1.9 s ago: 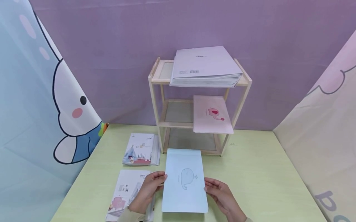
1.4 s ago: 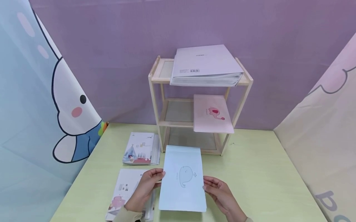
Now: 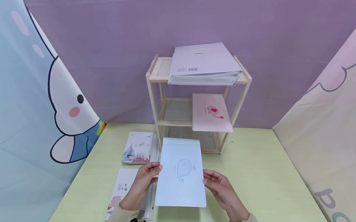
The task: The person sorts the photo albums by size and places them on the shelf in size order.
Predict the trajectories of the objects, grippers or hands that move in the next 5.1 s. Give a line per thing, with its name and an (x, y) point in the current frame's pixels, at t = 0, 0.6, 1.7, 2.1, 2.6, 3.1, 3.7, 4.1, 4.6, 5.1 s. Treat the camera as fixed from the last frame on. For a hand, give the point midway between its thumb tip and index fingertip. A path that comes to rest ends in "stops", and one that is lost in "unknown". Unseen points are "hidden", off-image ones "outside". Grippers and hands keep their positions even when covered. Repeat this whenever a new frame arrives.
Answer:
light blue whale photo album: (181, 171) (182, 169) (183, 167) (183, 164) (183, 160) (185, 154) (186, 149) (186, 144) (186, 140) (186, 136)
left hand: (160, 167) (160, 165) (160, 162) (159, 158) (159, 155) (161, 150) (163, 146) (164, 142) (164, 137) (165, 133)
right hand: (201, 177) (203, 175) (206, 175) (206, 173) (207, 169) (208, 161) (209, 156) (208, 151) (208, 147) (207, 141)

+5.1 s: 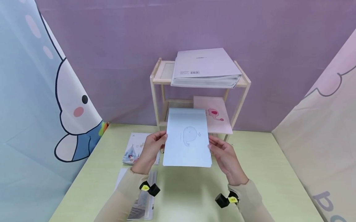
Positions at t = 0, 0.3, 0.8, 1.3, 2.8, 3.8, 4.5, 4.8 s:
light blue whale photo album: (187, 136) (188, 132) (187, 129) (187, 125) (188, 116) (186, 112) (185, 110) (185, 109)
left hand: (166, 133) (167, 130) (166, 125) (167, 123) (168, 114) (167, 110) (166, 109) (167, 108)
right hand: (208, 142) (208, 138) (207, 134) (207, 130) (205, 121) (202, 114) (199, 112) (199, 112)

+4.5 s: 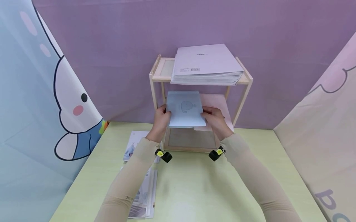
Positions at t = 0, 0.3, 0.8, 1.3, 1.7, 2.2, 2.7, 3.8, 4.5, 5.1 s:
left hand: (166, 107) (167, 106) (167, 106) (168, 109) (168, 109) (168, 108) (172, 111) (174, 117) (173, 117) (169, 122)
right hand: (200, 110) (200, 110) (199, 111) (199, 112) (198, 112) (196, 113) (195, 113) (193, 115) (194, 117) (197, 122)

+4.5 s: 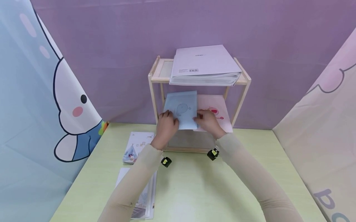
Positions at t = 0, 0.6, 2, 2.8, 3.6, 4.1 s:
left hand: (172, 118) (168, 123) (154, 143) (146, 156) (134, 163) (128, 167)
right hand: (193, 118) (196, 123) (189, 161) (181, 175) (173, 182) (168, 185)

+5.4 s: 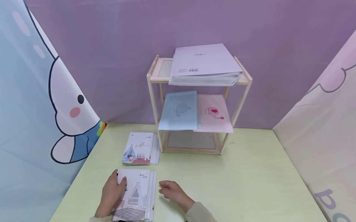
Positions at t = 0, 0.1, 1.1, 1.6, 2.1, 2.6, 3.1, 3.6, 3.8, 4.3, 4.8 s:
white album with gray canopy and pink chair: (133, 194) (133, 195) (134, 195) (134, 195) (135, 194) (135, 194) (136, 194) (141, 192) (146, 190) (157, 185) (164, 183)
left hand: (118, 175) (118, 176) (120, 176) (120, 177) (120, 177) (119, 176) (120, 176) (126, 175) (130, 174) (139, 172) (146, 170)
right hand: (158, 188) (157, 188) (154, 188) (155, 187) (156, 186) (156, 190) (155, 189) (160, 184) (165, 183) (176, 181) (182, 180)

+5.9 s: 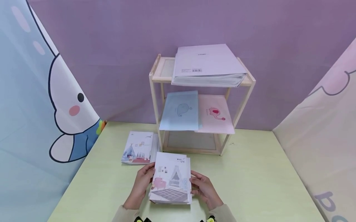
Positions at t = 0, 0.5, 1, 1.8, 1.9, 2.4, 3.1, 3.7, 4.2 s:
white album with gray canopy and pink chair: (171, 178) (175, 177) (178, 172) (181, 163) (182, 162) (183, 156) (184, 149) (184, 145) (184, 143)
left hand: (154, 166) (158, 166) (162, 162) (166, 153) (166, 153) (169, 147) (172, 140) (172, 137) (173, 134)
right hand: (188, 176) (191, 175) (194, 172) (196, 162) (196, 161) (198, 156) (197, 149) (197, 144) (196, 142)

